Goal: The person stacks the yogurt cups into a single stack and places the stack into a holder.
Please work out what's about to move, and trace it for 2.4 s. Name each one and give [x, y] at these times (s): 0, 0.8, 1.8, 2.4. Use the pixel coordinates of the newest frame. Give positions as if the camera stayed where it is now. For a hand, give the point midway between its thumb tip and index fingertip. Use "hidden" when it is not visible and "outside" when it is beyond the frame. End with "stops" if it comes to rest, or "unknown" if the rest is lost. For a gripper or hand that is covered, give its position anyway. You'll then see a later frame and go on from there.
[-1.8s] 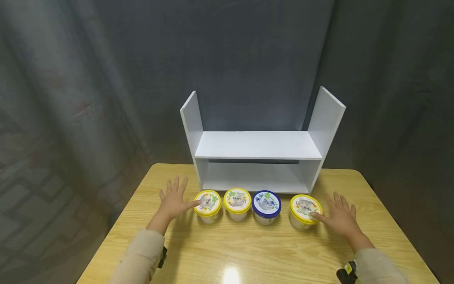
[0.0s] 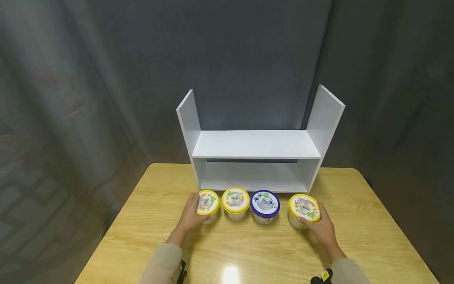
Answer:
yellow-lidded yogurt cup: [208, 206] [206, 206] [216, 195] hidden
left hand: [206, 206] [202, 207] [213, 196] unknown

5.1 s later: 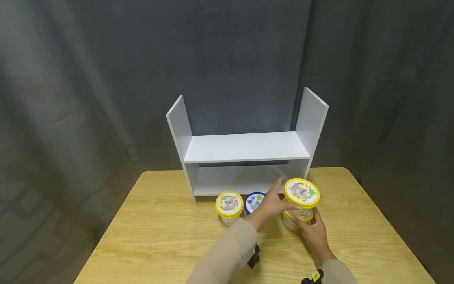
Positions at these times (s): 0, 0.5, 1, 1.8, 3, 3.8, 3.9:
yellow-lidded yogurt cup: [229, 207] [229, 207] [229, 207] [231, 207] [233, 197] [252, 184] [256, 184]
left hand: [295, 193] [266, 197] [236, 200] [228, 207] [231, 195] [250, 181] [254, 178]

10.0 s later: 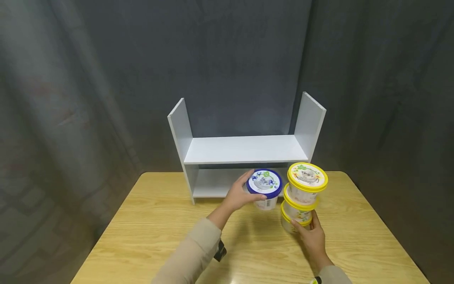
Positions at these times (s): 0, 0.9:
blue-lidded yogurt cup: [265, 189] [276, 156]
left hand: [262, 184] [273, 148]

